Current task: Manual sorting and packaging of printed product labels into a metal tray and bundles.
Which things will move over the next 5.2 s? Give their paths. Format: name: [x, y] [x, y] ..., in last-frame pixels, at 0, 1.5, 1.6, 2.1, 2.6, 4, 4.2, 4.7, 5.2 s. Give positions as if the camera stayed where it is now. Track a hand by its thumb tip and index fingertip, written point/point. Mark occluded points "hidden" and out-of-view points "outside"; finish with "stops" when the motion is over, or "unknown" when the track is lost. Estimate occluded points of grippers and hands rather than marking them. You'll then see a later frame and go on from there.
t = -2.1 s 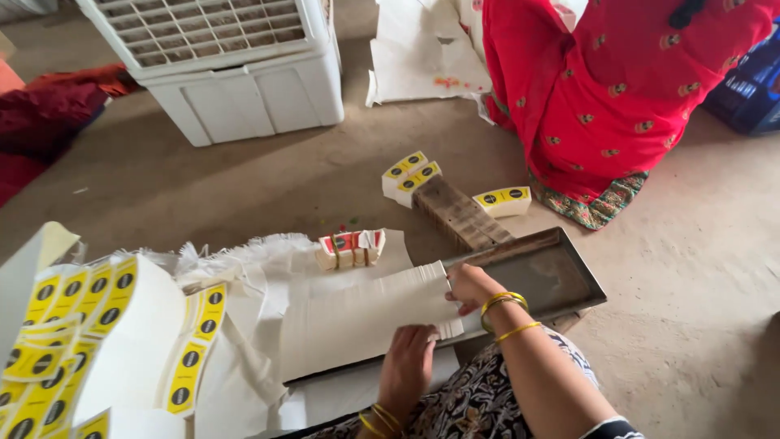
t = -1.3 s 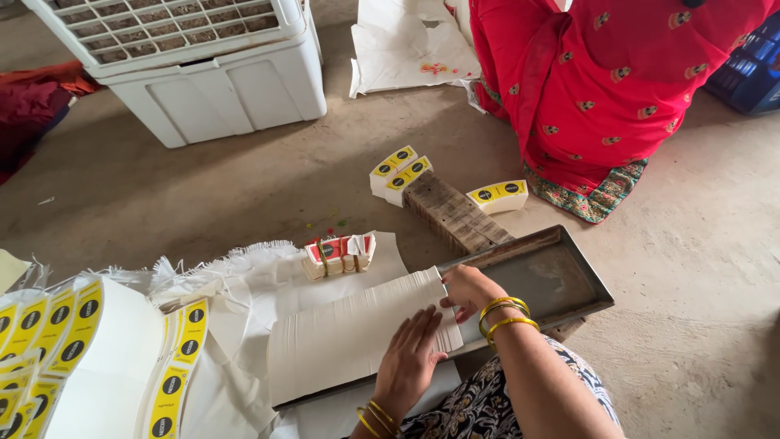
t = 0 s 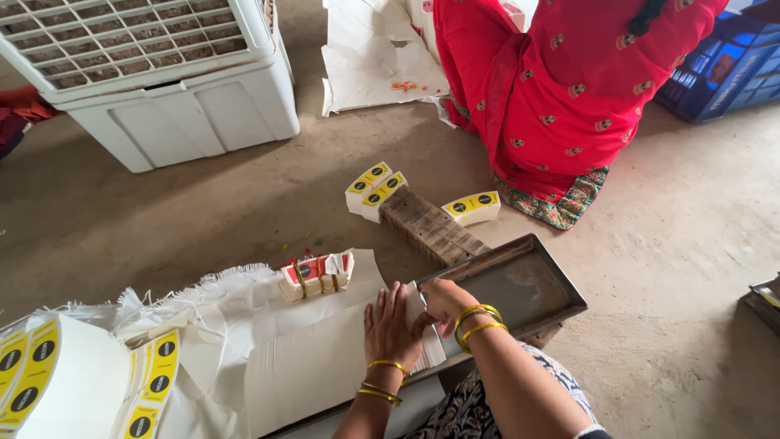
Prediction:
left hand: [425, 314]/[401, 284] [410, 372]/[404, 365] [414, 374]/[406, 362] [407, 370]/[405, 357] [415, 374]/[427, 341] [432, 363]/[416, 317] [430, 370]/[420, 325] [433, 370]/[430, 336] [436, 370]/[437, 347]

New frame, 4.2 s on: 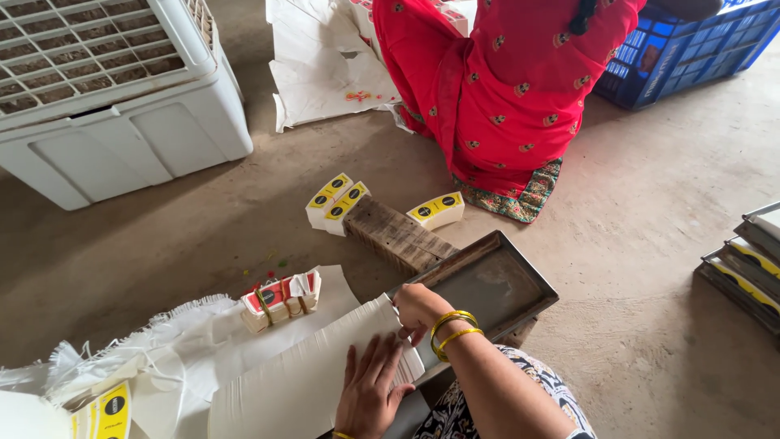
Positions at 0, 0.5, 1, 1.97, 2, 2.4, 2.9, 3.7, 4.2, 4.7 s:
left hand: [411, 384]/[395, 339] [414, 383]/[407, 349] [417, 383]/[415, 359] [408, 379]/[399, 362] [407, 379]/[398, 361] [408, 376]/[395, 359] [403, 349]/[387, 319] [371, 330]/[346, 302] [330, 349]/[303, 326] [271, 412]/[251, 395]
right hand: [412, 323]/[392, 314] [408, 325]/[389, 308] [408, 323]/[392, 301] [405, 320]/[391, 308] [403, 322]/[391, 308] [396, 336]/[390, 315] [401, 340]/[390, 320] [398, 325]/[391, 313] [407, 323]/[405, 314] [403, 305]/[414, 298]

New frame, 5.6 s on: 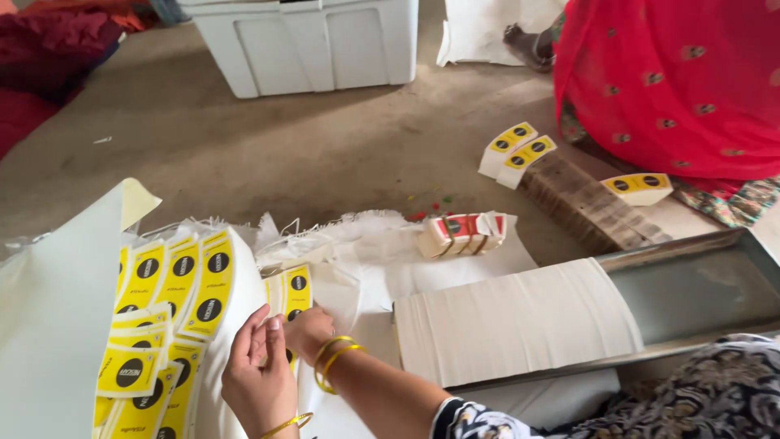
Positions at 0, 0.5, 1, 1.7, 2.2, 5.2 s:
stack of yellow printed labels: [296, 299] [299, 289] [299, 297] [289, 297] [288, 294] outside
left hand: [276, 322]/[268, 310] [270, 317]/[256, 306] [269, 314]/[253, 302] [270, 313]/[259, 304] [269, 313]/[263, 305] unknown
right hand: [273, 324]/[306, 328] [286, 318]/[312, 311] [283, 314]/[290, 313] [278, 323]/[307, 314] [274, 318]/[298, 319] outside

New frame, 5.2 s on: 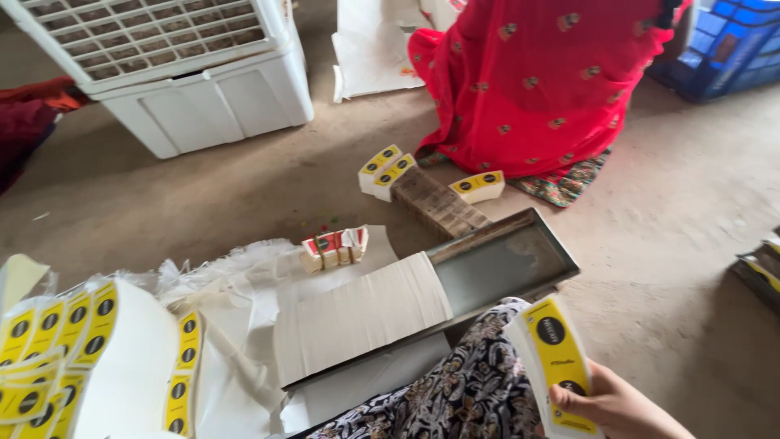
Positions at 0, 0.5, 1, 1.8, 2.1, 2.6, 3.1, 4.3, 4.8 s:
stack of yellow printed labels: [555, 363] [555, 372] [574, 410] [560, 413] [543, 416] [546, 368] [541, 380] [553, 372] [558, 382]
second stack of printed labels: hidden outside [534, 389] hidden hidden hidden hidden hidden hidden
right hand: [554, 388]/[539, 369] [565, 381]/[547, 371] [578, 410]/[556, 364] outside/[559, 371] outside/[556, 381] [548, 405]/[556, 325] [539, 407]/[541, 336] [532, 405]/[551, 327] [539, 413]/[552, 343]

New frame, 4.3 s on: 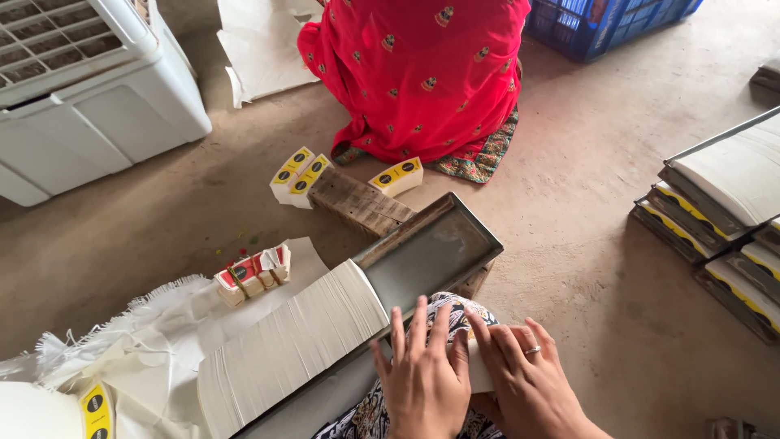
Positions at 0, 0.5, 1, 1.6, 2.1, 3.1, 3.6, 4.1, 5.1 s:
stack of yellow printed labels: [478, 363] [484, 373] [483, 371] [466, 377] [469, 384] [475, 389] [490, 369] [499, 387] [480, 386]
left hand: [461, 330]/[439, 296] [486, 328]/[464, 309] [475, 331]/[449, 305] [379, 336]/[388, 296] [390, 362]/[402, 309] [445, 353]/[419, 301] [490, 339]/[464, 310] [513, 409]/[461, 336] [481, 372]/[455, 346]
right hand: [465, 400]/[469, 318] [473, 407]/[475, 333] [475, 407]/[484, 332] [461, 411]/[473, 326] [468, 413]/[475, 336] [484, 417]/[473, 342] [494, 378]/[500, 333] [502, 409]/[500, 341] [484, 402]/[481, 343]

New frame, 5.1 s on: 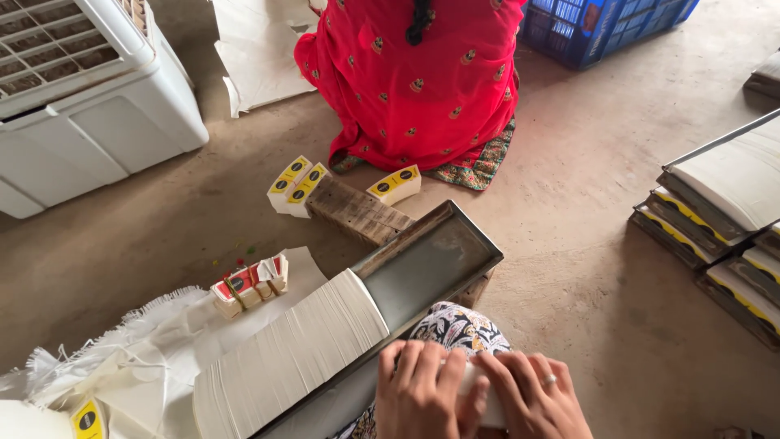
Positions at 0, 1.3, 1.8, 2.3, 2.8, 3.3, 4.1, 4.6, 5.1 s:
stack of yellow printed labels: [481, 393] [457, 386] [523, 364] [456, 256] [374, 281] [378, 295] stops
left hand: [482, 378]/[456, 352] [429, 409]/[436, 348] [350, 399]/[329, 368] [380, 406]/[380, 409] [371, 422]/[369, 415] [372, 335]/[354, 311] [390, 332]/[359, 299] [397, 334]/[376, 296] [386, 343]/[373, 306]
right hand: [486, 409]/[482, 349] [473, 421]/[465, 343] [532, 373]/[546, 326] [459, 256]/[481, 243] [366, 290]/[395, 268] [382, 265]/[390, 267] [391, 302]/[375, 270] stops

